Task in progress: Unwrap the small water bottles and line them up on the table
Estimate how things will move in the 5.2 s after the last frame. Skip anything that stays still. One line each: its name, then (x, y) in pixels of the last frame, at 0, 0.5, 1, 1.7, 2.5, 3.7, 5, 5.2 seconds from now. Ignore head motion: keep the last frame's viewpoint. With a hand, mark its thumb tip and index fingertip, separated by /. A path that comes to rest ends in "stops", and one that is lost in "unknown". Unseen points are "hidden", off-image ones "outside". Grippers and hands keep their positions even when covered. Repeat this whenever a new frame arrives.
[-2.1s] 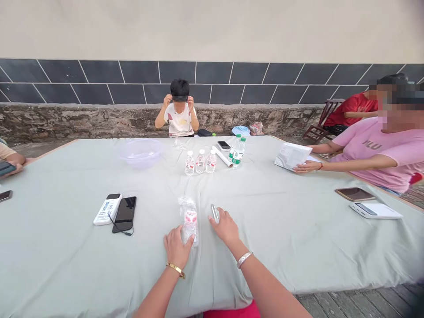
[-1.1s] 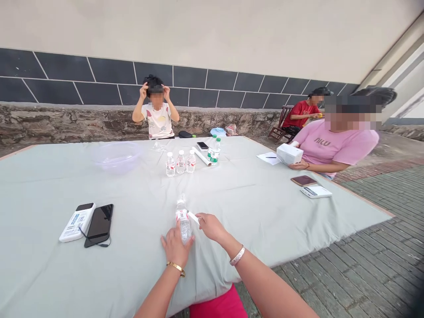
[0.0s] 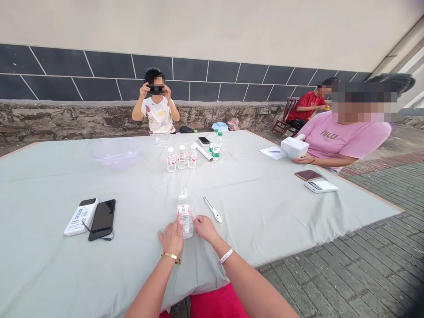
small clear water bottle with red label: (185, 216) (172, 222) (167, 220) (163, 220) (179, 216) (182, 194) stops
clear plastic wrap: (186, 216) (181, 225) (183, 223) (175, 220) (163, 222) (166, 241) (164, 243) (161, 235)
left hand: (180, 220)/(180, 214) (175, 217)/(167, 214) (167, 219)/(160, 209) (154, 220)/(158, 225) (151, 231)/(151, 229) (145, 266)/(146, 264) (153, 246)/(152, 246) (150, 232)/(147, 233)
right hand: (191, 218)/(193, 227) (193, 216)/(193, 223) (210, 216)/(205, 207) (182, 212)/(181, 209) (172, 220)/(179, 200) (178, 202)/(184, 189) (171, 234)/(170, 230) (162, 231)/(157, 239)

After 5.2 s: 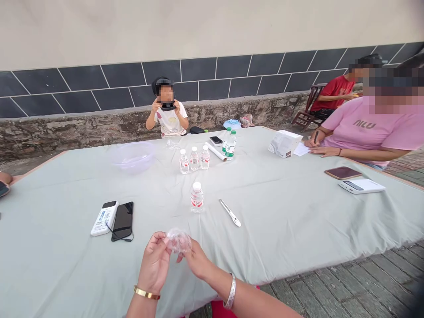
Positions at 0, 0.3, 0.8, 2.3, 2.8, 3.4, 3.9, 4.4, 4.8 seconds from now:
small clear water bottle with red label: (197, 198) (197, 198) (198, 198) (173, 160) stops
clear plastic wrap: (178, 241) (176, 246) (164, 241) hidden hidden (161, 231) (144, 211) (148, 191) (135, 155)
left hand: (168, 238)/(165, 238) (181, 245)/(178, 237) (166, 237)/(165, 236) unknown
right hand: (179, 237)/(174, 244) (184, 233)/(165, 251) (202, 213)/(206, 202) (175, 179)/(177, 174) (196, 197)/(191, 194) (195, 200)/(192, 200) (196, 200)/(192, 200) (197, 202)/(193, 201) (197, 205)/(192, 204)

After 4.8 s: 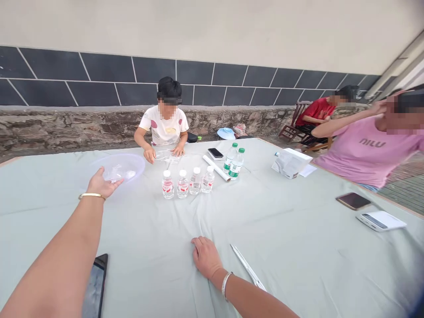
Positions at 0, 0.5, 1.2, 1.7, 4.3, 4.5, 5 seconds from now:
clear plastic wrap: (115, 175) (114, 187) stops
left hand: (109, 168)/(108, 173) (142, 220)/(143, 217) outside/(160, 313) outside outside outside (171, 301)/(161, 268)

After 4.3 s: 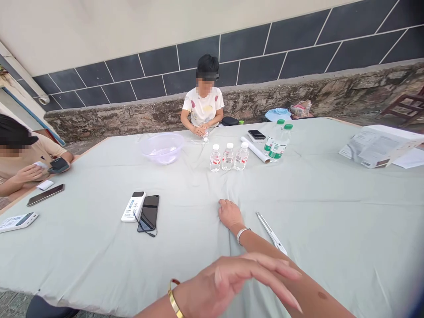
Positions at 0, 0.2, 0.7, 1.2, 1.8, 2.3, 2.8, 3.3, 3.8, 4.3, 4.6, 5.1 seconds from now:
small clear water bottle with red label: (204, 134) (204, 134) (204, 134) (204, 134) (204, 134) (204, 134) (204, 134) (204, 134) (204, 134) (193, 143) (192, 143) (179, 173)
clear plastic wrap: (201, 140) (201, 140) (201, 140) (201, 140) (201, 140) (201, 140) (201, 140) (201, 140) (201, 140) (195, 146) (195, 145) (193, 183)
left hand: (224, 261)/(276, 293) (201, 227)/(223, 234) (199, 236)/(194, 217) (196, 237)/(193, 218) unknown
right hand: (222, 207)/(220, 204) (222, 207)/(220, 205) (222, 207)/(220, 204) (222, 207)/(220, 205) (222, 207)/(220, 206) (223, 207)/(220, 206) (223, 207)/(220, 206) (223, 208)/(221, 206) (224, 207)/(220, 206) (197, 163)/(206, 155) (194, 156)/(202, 153) (201, 203)/(205, 193)

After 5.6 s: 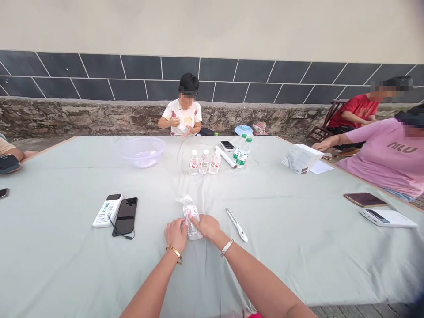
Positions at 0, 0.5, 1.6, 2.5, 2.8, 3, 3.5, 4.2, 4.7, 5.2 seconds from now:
small clear water bottle with red label: (192, 219) (204, 218) (200, 221) (204, 220) (203, 217) (206, 220) (200, 222) (170, 224) (170, 224) (178, 224)
white utility knife: (237, 225) (235, 221) (232, 213) stops
clear plastic wrap: (191, 216) (206, 216) (202, 222) (219, 219) (216, 215) (220, 219) (219, 219) (197, 227) stops
left hand: (185, 224)/(185, 221) (199, 221)/(191, 215) (198, 222)/(189, 216) (200, 219)/(189, 213) (196, 221)/(185, 213) (186, 222)/(179, 213) (179, 220)/(171, 211) (166, 219)/(160, 216) (166, 219)/(161, 215) (165, 223)/(167, 223)
right hand: (190, 216)/(198, 225) (238, 223)/(239, 224) (236, 216)/(234, 214) (221, 207)/(220, 203) (201, 212)/(202, 201) (204, 213)/(200, 205) (203, 215)/(195, 209) (199, 217)/(195, 213) (195, 209)/(195, 207) (178, 220)/(183, 210)

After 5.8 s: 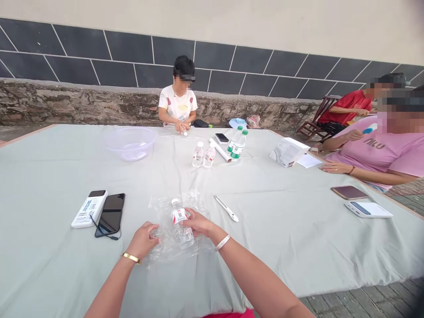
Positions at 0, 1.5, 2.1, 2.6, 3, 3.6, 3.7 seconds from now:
small clear water bottle with red label: (182, 223) (185, 158) stops
clear plastic wrap: (174, 232) (178, 247) (161, 243) (170, 221) (169, 204) (153, 197) (149, 188)
left hand: (158, 236)/(160, 228) (157, 247)/(159, 231) (148, 238)/(149, 235) (165, 212)/(165, 219) (167, 202)/(166, 203) (156, 193)/(152, 190) (151, 186)/(149, 182)
right hand: (179, 225)/(181, 209) (173, 203)/(171, 186) (185, 229)/(185, 234) (173, 220)/(172, 214) (173, 205)/(167, 198) (188, 214)/(189, 204) (190, 216)/(189, 206)

